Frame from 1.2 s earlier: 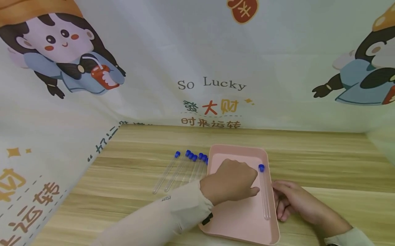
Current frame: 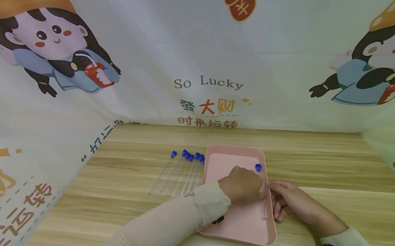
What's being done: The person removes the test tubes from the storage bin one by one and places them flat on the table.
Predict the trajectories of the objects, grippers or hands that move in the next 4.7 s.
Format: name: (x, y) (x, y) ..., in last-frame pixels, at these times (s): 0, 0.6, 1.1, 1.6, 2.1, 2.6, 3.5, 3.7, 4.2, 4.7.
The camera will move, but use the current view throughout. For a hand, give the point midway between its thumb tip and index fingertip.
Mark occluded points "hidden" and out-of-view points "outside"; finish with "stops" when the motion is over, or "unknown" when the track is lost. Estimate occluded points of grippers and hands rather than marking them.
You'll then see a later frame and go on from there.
clear test tube with blue cap: (261, 193) (257, 192) (256, 192) (252, 189) (240, 176) (209, 164) (165, 162) (161, 165) (159, 172) (160, 173)
left hand: (248, 188) (247, 190) (248, 190) (242, 187) (230, 176) (200, 168) (162, 165) (157, 165) (151, 169) (151, 172)

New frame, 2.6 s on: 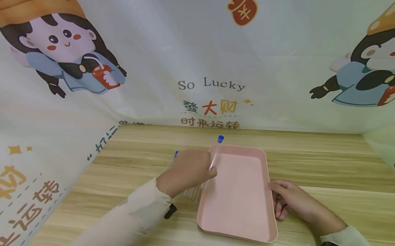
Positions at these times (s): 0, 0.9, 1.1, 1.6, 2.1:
clear test tube with blue cap: (212, 163) (169, 161) (165, 164) (162, 171) (163, 172)
left hand: (203, 167) (165, 164) (160, 164) (155, 168) (154, 171)

